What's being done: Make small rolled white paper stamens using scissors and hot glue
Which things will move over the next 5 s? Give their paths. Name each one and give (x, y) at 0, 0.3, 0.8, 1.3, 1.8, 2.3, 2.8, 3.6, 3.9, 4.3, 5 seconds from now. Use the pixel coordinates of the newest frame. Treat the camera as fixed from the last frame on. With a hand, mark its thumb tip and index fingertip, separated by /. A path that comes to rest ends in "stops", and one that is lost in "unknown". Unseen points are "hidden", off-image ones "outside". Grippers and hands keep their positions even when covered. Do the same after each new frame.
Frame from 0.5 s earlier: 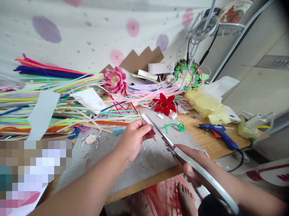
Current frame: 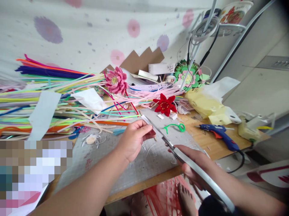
large silver scissors: (181, 156) (180, 156) (180, 156) (181, 149) (180, 133) (180, 131) (188, 139) stops
white paper strip: (149, 124) (152, 126) (152, 128) (154, 130) (144, 121) (147, 126) (153, 136) (151, 134) (146, 126) (144, 125) (146, 127)
left hand: (154, 126)/(151, 129) (156, 129)/(154, 131) (157, 129)/(154, 131) (157, 130)/(155, 132) (150, 124)/(145, 125) (152, 124)/(148, 127) (157, 133)/(154, 137) (157, 130)/(154, 135) (150, 122)/(148, 127) (148, 120)/(145, 124) (151, 123)/(149, 127)
right hand: (179, 166)/(170, 160) (182, 169)/(166, 151) (177, 166)/(169, 157) (172, 148)/(170, 149) (180, 138)/(181, 130) (177, 139)/(173, 141) (159, 134)/(155, 130) (200, 120)/(203, 124) unknown

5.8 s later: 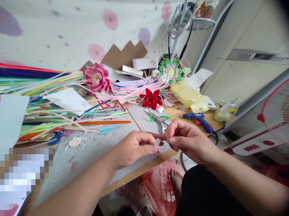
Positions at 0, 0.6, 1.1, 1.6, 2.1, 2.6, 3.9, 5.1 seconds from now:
white paper strip: (135, 129) (146, 143) (146, 146) (124, 119) (130, 124) (138, 125) (125, 114) (136, 129)
thin white paper sliver: hidden hidden hidden hidden hidden hidden (125, 143) (144, 128)
left hand: (160, 149)/(160, 154) (152, 139)/(152, 145) (151, 140)/(150, 145) (129, 115)/(128, 119) (137, 121)/(135, 125) (139, 127)/(137, 131) (127, 115)/(127, 119) (141, 122)/(139, 124)
right hand: (169, 141)/(173, 138) (187, 115)/(188, 112) (162, 139)/(154, 137) outside/(177, 205) (144, 142)/(140, 141) (147, 136)/(148, 137) (134, 140)/(135, 141) (148, 129)/(148, 127)

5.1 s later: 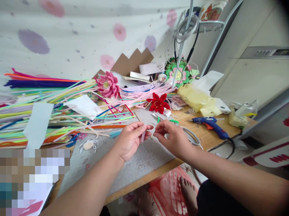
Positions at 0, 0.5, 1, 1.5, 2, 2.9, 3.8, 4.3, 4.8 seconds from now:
blue hot glue gun: (210, 124) (209, 124) (219, 115) (187, 137) (187, 139) (188, 141) (212, 121) (204, 124) (204, 124)
white paper strip: (144, 134) (144, 133) (149, 132) (149, 132) (150, 132) (150, 133) (150, 132) (148, 135) (145, 136)
thin white paper sliver: (152, 133) (144, 148) (145, 149) (144, 147) hidden hidden (145, 148) (153, 141) (149, 136)
left hand: (149, 127)/(147, 129) (150, 130)/(149, 136) (151, 134)/(149, 140) (150, 135)/(148, 141) (149, 136)/(149, 142) (150, 136)/(149, 143) (152, 134)/(153, 141) (152, 131)/(155, 136) (151, 129)/(152, 135)
right hand: (156, 134)/(156, 132) (210, 121)/(211, 123) (214, 125)/(215, 125) (181, 146)/(181, 147) (181, 145)/(185, 150) (183, 147)/(186, 152) (204, 120)/(209, 127) (182, 128)/(178, 128) (146, 137)/(149, 133)

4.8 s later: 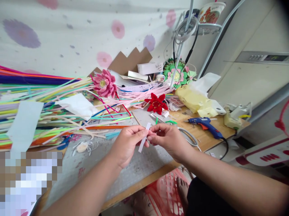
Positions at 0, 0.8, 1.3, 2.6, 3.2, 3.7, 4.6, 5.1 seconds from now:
white paper strip: (144, 137) (149, 133) (150, 138) (154, 145) stops
thin white paper sliver: (148, 138) (156, 143) hidden (157, 151) (157, 151) (157, 152) hidden hidden
left hand: (150, 130)/(152, 136) (150, 135)/(149, 142) (150, 141)/(149, 147) (150, 149)/(149, 155) (152, 149)/(150, 154) (152, 148)/(150, 154) (153, 148)/(151, 153) (154, 146)/(151, 152)
right hand: (145, 139)/(149, 134) (153, 137)/(159, 143) (152, 143)/(160, 149) (158, 135)/(158, 142) (158, 139)/(158, 145) (155, 144)/(156, 146) (155, 142)/(155, 146) (155, 141)/(157, 145)

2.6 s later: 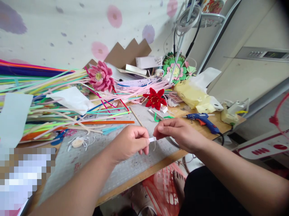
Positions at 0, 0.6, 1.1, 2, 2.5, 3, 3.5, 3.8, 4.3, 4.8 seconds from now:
white paper strip: (152, 140) (152, 140) (151, 139) (151, 139) (151, 138) (151, 137) (152, 135) (152, 136) (152, 135) (149, 128)
thin white paper sliver: (155, 145) (155, 146) (155, 146) hidden hidden hidden hidden hidden hidden (141, 146)
left hand: (148, 143)/(147, 150) (150, 144)/(148, 149) (150, 143)/(147, 148) (150, 143)/(149, 148) (152, 141)/(149, 146) (152, 138)/(151, 142) (153, 136)/(151, 140) (153, 136)/(151, 141) (153, 136)/(152, 139) (150, 128)/(146, 134)
right hand: (156, 130)/(156, 137) (157, 133)/(156, 140) (154, 138)/(154, 141) (153, 137)/(153, 141) (153, 136)/(155, 140) (155, 133)/(156, 138) (156, 132)/(155, 136) (152, 135)/(154, 137) (152, 133)/(154, 137) (209, 122)/(211, 122)

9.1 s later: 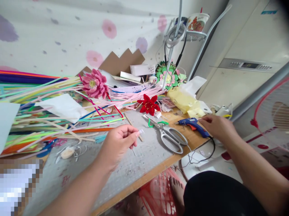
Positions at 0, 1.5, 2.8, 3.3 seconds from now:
large silver scissors: (166, 133) (166, 133) (165, 133) (179, 138)
white paper strip: (141, 131) (143, 138) (136, 129) (128, 126)
thin white paper sliver: (134, 152) hidden (132, 152) (129, 149)
left hand: (140, 132)/(139, 134) (143, 138)/(143, 142) (138, 129)/(136, 134) (131, 125)/(129, 131)
right hand: (194, 121)/(197, 124) (144, 137)/(146, 140) (169, 137)/(166, 129) (172, 141)/(169, 141)

